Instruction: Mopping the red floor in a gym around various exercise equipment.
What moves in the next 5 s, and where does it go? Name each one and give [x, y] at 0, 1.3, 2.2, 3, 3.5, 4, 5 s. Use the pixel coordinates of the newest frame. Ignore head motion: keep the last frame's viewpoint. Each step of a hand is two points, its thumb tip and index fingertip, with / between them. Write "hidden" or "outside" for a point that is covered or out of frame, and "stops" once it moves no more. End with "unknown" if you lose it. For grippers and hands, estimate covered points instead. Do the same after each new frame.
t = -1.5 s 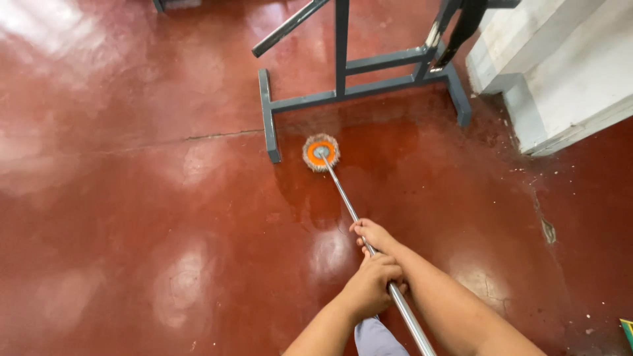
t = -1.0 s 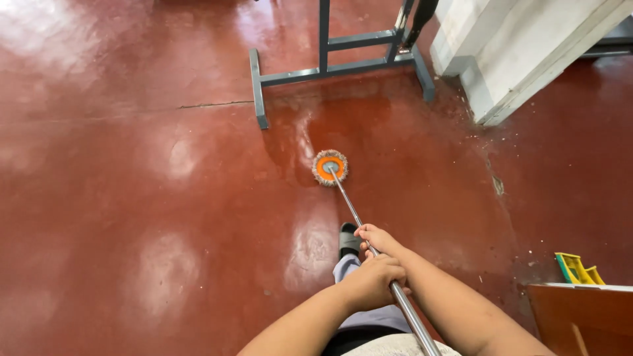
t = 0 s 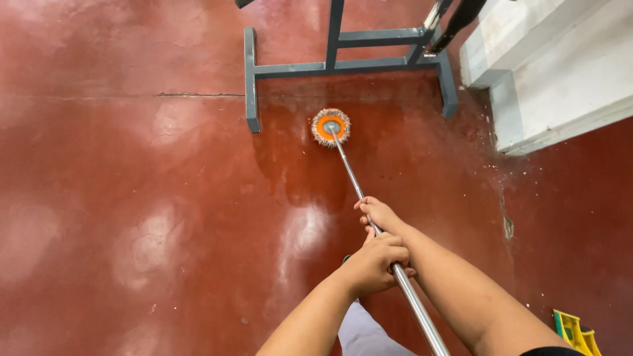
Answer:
spin mop with orange round head and metal handle: [357, 188] outside [443, 205] outside outside [493, 238] [500, 302]
left hand: [411, 276]/[400, 274] outside [515, 303]/[500, 294] outside outside outside/[559, 345] outside
right hand: [364, 206]/[359, 208] outside [433, 221]/[427, 220] outside outside/[448, 355] [463, 251]/[457, 251] [466, 302]/[457, 299]

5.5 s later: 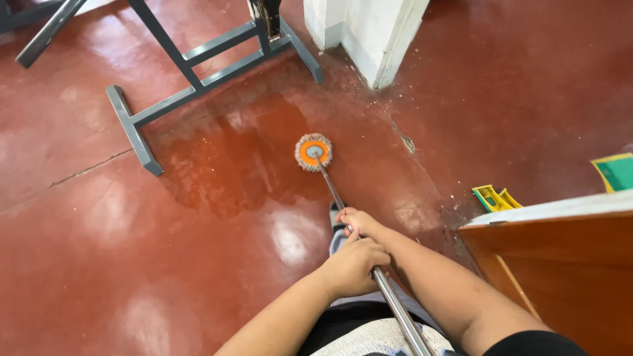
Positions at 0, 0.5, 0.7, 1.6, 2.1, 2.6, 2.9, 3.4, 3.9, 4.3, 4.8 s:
spin mop with orange round head and metal handle: [336, 198] [321, 72] [318, 53] [361, 171] [366, 163] [356, 79] [353, 81] [355, 157] [355, 103] [368, 34] [374, 33]
left hand: [382, 279]/[379, 275] [357, 98]/[348, 94] [356, 74]/[347, 70] [413, 237]/[411, 232] [417, 222]/[401, 219] [396, 106]/[383, 102] [386, 113]/[380, 109] [377, 225]/[379, 222] [378, 146]/[375, 142] [393, 46]/[395, 39] [406, 54]/[407, 46]
right hand: [344, 216]/[338, 218] [328, 104]/[323, 107] [325, 85]/[320, 87] [366, 191]/[362, 194] [365, 184]/[359, 186] [354, 115]/[349, 118] [352, 117]/[347, 120] [357, 183]/[356, 177] [356, 131]/[354, 131] [368, 67]/[370, 67] [374, 69]/[377, 69]

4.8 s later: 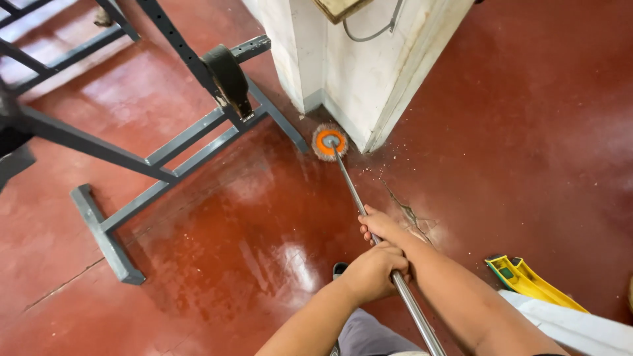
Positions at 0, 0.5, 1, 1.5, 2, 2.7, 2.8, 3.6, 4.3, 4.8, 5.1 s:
spin mop with orange round head and metal handle: [357, 200] [365, 267] [367, 171] [393, 190] [454, 323] [449, 263] [445, 248] outside outside [432, 321] [376, 319]
left hand: [403, 284]/[403, 283] outside [430, 236]/[430, 234] [469, 261]/[470, 260] outside outside [539, 344]/[547, 343] outside outside outside outside
right hand: [362, 220]/[365, 208] [372, 275]/[367, 270] [373, 193]/[372, 183] [394, 208]/[391, 196] [447, 323]/[444, 316] [442, 270]/[434, 254] [439, 258]/[431, 244] outside outside [417, 316]/[420, 298] [368, 316]/[378, 301]

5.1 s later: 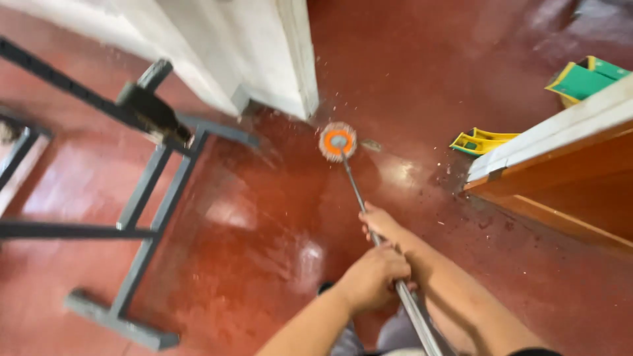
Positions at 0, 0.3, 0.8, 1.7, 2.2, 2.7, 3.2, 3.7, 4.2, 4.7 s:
spin mop with orange round head and metal handle: [359, 199] [359, 234] outside [445, 291] [437, 270] outside outside outside [472, 299] outside
left hand: [411, 287]/[399, 286] [402, 344]/[399, 335] outside outside outside outside outside outside outside outside
right hand: [362, 215]/[366, 203] [364, 244]/[367, 231] outside/[424, 354] [434, 304]/[438, 288] [429, 278]/[433, 264] outside outside outside/[449, 353] [454, 302]/[460, 292] outside

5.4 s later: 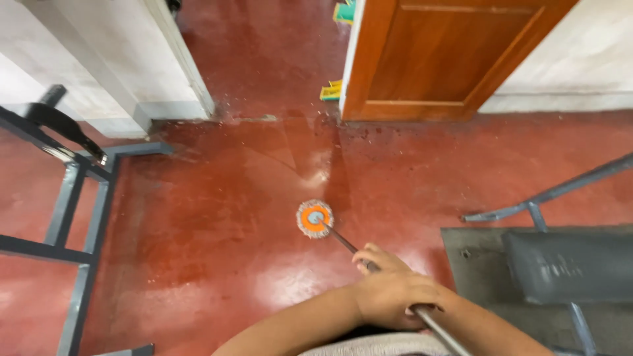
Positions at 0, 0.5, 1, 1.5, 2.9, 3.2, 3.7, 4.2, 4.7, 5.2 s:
spin mop with orange round head and metal handle: [352, 248] [298, 227] [295, 163] [290, 108] [235, 191] [235, 142] [247, 131] [266, 230] [255, 223] [231, 135]
left hand: [419, 325]/[440, 309] [346, 312]/[350, 312] [332, 192]/[324, 194] [325, 110]/[317, 113] [248, 234]/[243, 237] [253, 158]/[248, 163] [275, 148]/[268, 150] [319, 296]/[310, 299] [305, 275]/[297, 276] [257, 140]/[254, 145]
right hand: [362, 275]/[357, 270] [312, 245]/[313, 241] [313, 198]/[311, 190] [307, 147]/[303, 141] [258, 221]/[262, 217] [260, 179]/[260, 169] [269, 163]/[266, 157] [288, 254]/[285, 241] [276, 241]/[279, 239] [257, 170]/[253, 162]

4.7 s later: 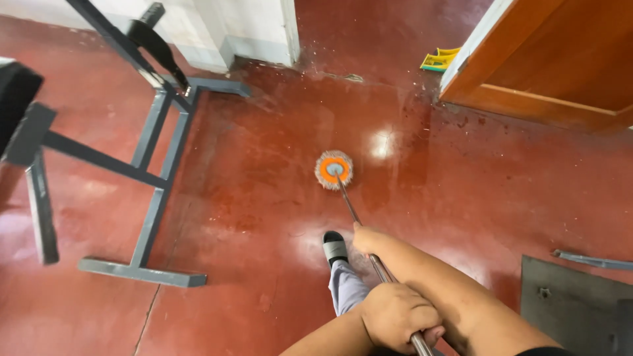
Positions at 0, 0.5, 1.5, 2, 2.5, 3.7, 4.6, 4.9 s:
spin mop with orange round head and metal handle: [354, 215] [340, 99] [325, 221] [296, 277] [286, 140] [230, 232] [194, 126] [190, 91]
left hand: [440, 327]/[428, 323] [396, 124]/[389, 130] [395, 344]/[386, 339] outside [338, 194]/[327, 197] [258, 352]/[257, 343] [208, 158]/[201, 162] [207, 109]/[202, 112]
right hand: [359, 230]/[360, 227] [352, 143]/[347, 131] [339, 242]/[336, 226] [320, 281]/[316, 279] [307, 175]/[301, 164] [271, 244]/[268, 229] [233, 158]/[230, 151] [229, 127]/[224, 122]

